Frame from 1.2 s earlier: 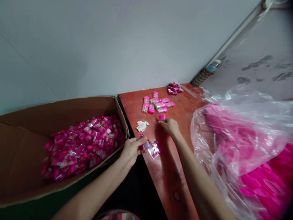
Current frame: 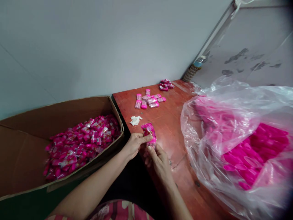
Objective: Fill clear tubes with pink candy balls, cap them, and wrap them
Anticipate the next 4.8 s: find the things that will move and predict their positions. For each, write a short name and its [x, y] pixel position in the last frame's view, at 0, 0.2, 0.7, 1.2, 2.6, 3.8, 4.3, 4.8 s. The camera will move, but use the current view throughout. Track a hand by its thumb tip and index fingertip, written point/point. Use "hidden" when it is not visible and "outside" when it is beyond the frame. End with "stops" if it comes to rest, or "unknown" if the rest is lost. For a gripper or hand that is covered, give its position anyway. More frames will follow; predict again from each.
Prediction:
pink-capped candy tube: [154, 105] [154, 105] [154, 105] [154, 105] [154, 105] [150, 100] [158, 126] [158, 128]
pink printed wrapper sleeve: hidden hidden hidden hidden [149, 138] [137, 130] stops
left hand: [152, 136]/[151, 143] [153, 138]/[151, 142] [153, 140]/[153, 145] [151, 138]/[149, 143] [148, 137]/[151, 134] [138, 128]/[137, 132] [135, 127]/[135, 127] [136, 127]/[135, 129]
right hand: [150, 147]/[148, 150] [150, 146]/[148, 149] [149, 145]/[148, 149] [152, 148]/[153, 146] [159, 143]/[158, 145] [148, 98]/[151, 97] [171, 117]/[171, 117] [157, 131]/[157, 136]

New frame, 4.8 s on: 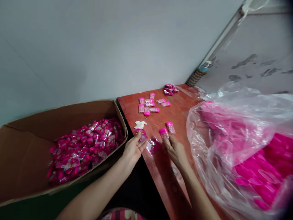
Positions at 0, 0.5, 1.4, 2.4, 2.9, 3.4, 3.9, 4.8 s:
pink-capped candy tube: [164, 134] [155, 150] [158, 147] [151, 154] [151, 152] [124, 125] hidden hidden
pink printed wrapper sleeve: [141, 135] [148, 137] [156, 137] [149, 141] [149, 141] [123, 124] hidden hidden
left hand: [141, 133]/[140, 134] [151, 135]/[151, 140] [161, 145]/[159, 151] [154, 147]/[154, 151] [152, 147]/[155, 153] [128, 132]/[137, 131] [153, 144]/[155, 140] [155, 142]/[160, 141]
right hand: [163, 138]/[163, 143] [155, 152]/[153, 157] [158, 152]/[155, 157] [156, 160]/[156, 158] [157, 160]/[158, 159] [165, 149]/[166, 148] [165, 151]/[164, 151] [161, 142]/[164, 137]

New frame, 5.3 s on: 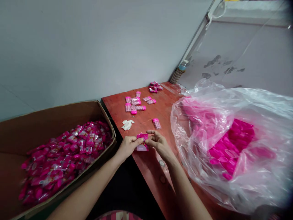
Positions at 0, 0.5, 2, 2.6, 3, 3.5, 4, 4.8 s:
pink-capped candy tube: [157, 123] [157, 124] [150, 146] [144, 149] [144, 149] [142, 149] [139, 150] hidden
pink printed wrapper sleeve: [142, 142] [134, 138] [148, 136] [141, 137] [138, 137] [138, 139] [137, 145] hidden
left hand: [143, 140]/[143, 143] [137, 134]/[137, 137] [152, 143]/[151, 148] [145, 142]/[145, 146] [143, 142]/[144, 146] [144, 143]/[144, 148] [144, 153]/[145, 159] [139, 108]/[134, 98]
right hand: [147, 140]/[147, 133] [156, 126]/[158, 129] [150, 150]/[146, 153] [149, 152]/[144, 151] [149, 155]/[148, 151] [146, 159]/[146, 152] [144, 155]/[147, 156] [141, 98]/[145, 93]

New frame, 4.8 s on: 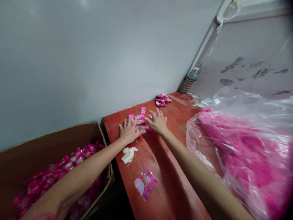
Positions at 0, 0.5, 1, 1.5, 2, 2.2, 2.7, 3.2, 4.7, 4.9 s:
pink-capped candy tube: [142, 140] [145, 138] [158, 166] [158, 166] [158, 166] [158, 166] [158, 166] [158, 166] [155, 160] [158, 191]
pink-capped candy tube: [146, 128] [153, 134] [172, 165] [173, 170] stops
pink-capped candy tube: [143, 111] [146, 115] [155, 130] stops
pink-capped candy tube: [131, 118] [138, 120] [152, 140] stops
pink-capped candy tube: [140, 117] [145, 123] [164, 142] stops
pink-capped candy tube: [141, 122] [148, 128] [164, 152] stops
pink-capped candy tube: [152, 116] [164, 131] [180, 150] stops
pink-capped candy tube: [164, 126] [166, 123] [176, 137] [191, 156] stops
pink printed wrapper sleeve: [146, 184] [146, 184] [146, 184] [146, 184] [148, 186] [153, 184] [143, 194] [143, 193] [129, 190] [128, 183]
left hand: [143, 130]/[136, 117] [151, 135]/[143, 122] [149, 150]/[144, 136] [137, 175]/[139, 165] [145, 187]/[149, 177] [148, 198]/[149, 178] [137, 194]/[144, 197] [141, 199]/[141, 201] [130, 190]/[131, 191] [126, 181]/[127, 183]
right hand: [145, 118]/[149, 110] [145, 121]/[144, 115] [174, 149]/[174, 138] outside/[171, 209] [161, 200]/[160, 184] [157, 193]/[159, 177] [141, 194]/[148, 183] [144, 192]/[146, 190] [159, 162]/[156, 157] [156, 197]/[154, 194]

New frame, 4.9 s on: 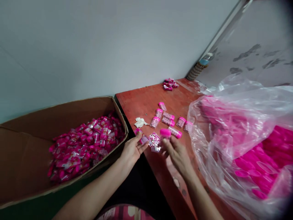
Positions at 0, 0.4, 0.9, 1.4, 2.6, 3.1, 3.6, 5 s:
pink-capped candy tube: [165, 136] [156, 150] [156, 153] [159, 152] hidden hidden hidden hidden
pink-capped candy tube: [174, 132] [174, 132] [174, 132] [174, 132] [174, 132] [174, 132] [174, 132] [158, 147]
pink printed wrapper sleeve: [141, 137] [145, 137] [151, 139] [156, 139] hidden hidden hidden hidden
pink printed wrapper sleeve: [155, 143] [155, 143] hidden hidden [157, 144] [158, 142] [156, 144] [147, 138]
left hand: [142, 133]/[141, 135] [146, 134]/[146, 136] [152, 136]/[153, 143] [161, 146]/[159, 153] [155, 144]/[154, 134] [153, 140]/[157, 137] [156, 144]/[155, 148] [144, 132]/[144, 134]
right hand: [164, 139]/[161, 141] [155, 152]/[153, 156] [156, 153]/[151, 156] [157, 155]/[155, 159] [168, 150]/[167, 153] [163, 142]/[165, 138] [161, 138]/[161, 136] [162, 155]/[161, 164]

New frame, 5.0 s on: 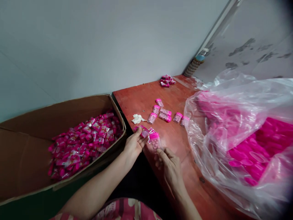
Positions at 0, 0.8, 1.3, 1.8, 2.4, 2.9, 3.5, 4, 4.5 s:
pink-capped candy tube: [155, 142] [154, 142] [155, 142] [154, 143] [153, 145] [153, 148] [153, 146] hidden hidden
pink printed wrapper sleeve: [144, 133] [148, 129] [150, 128] [149, 130] [150, 133] [148, 133] [149, 138] hidden hidden
left hand: [142, 128]/[142, 130] [150, 130]/[150, 131] [155, 135]/[154, 137] [154, 138]/[153, 141] [156, 144]/[154, 146] [152, 141]/[152, 146] [154, 147]/[155, 152] [156, 149]/[155, 157] unknown
right hand: [159, 149]/[158, 158] [156, 149]/[154, 156] [157, 149]/[153, 155] [156, 150]/[154, 158] [154, 152]/[153, 159] [153, 154]/[153, 162] [155, 151]/[153, 160] [143, 156]/[152, 134] [134, 152]/[141, 138]

